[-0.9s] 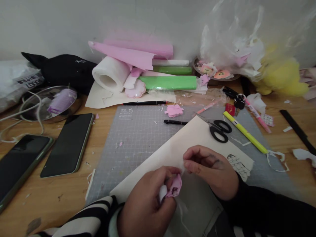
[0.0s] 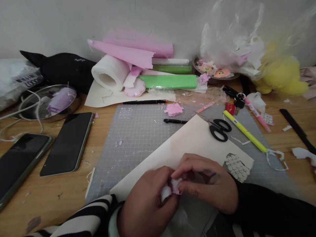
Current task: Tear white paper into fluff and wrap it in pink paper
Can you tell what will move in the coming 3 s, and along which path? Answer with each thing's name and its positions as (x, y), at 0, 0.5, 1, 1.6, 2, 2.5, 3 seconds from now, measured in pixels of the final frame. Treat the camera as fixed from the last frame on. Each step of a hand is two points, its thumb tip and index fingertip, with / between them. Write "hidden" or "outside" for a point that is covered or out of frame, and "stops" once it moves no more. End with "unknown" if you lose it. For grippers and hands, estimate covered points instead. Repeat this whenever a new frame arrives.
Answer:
small pink paper pouch: (176, 190) (178, 191) (179, 188) (171, 180) (168, 176) (168, 177) (171, 179)
white tissue wad: (166, 192) (166, 193) (165, 192) (158, 186) (156, 182) (158, 184) (158, 185)
small tuft of white paper fluff: (175, 182) (177, 183) (184, 177) hidden hidden hidden hidden
left hand: (176, 192)/(181, 186) (175, 191)/(178, 190) (175, 191)/(178, 190) (167, 181)/(167, 184) (165, 179)/(166, 172) (167, 179)/(169, 174) (171, 178)/(171, 177)
right hand: (177, 188)/(172, 181) (178, 184)/(181, 190) (186, 179)/(190, 182) (177, 185)/(183, 185) (180, 182)/(171, 183) (182, 186)/(173, 183) (183, 189)/(176, 173)

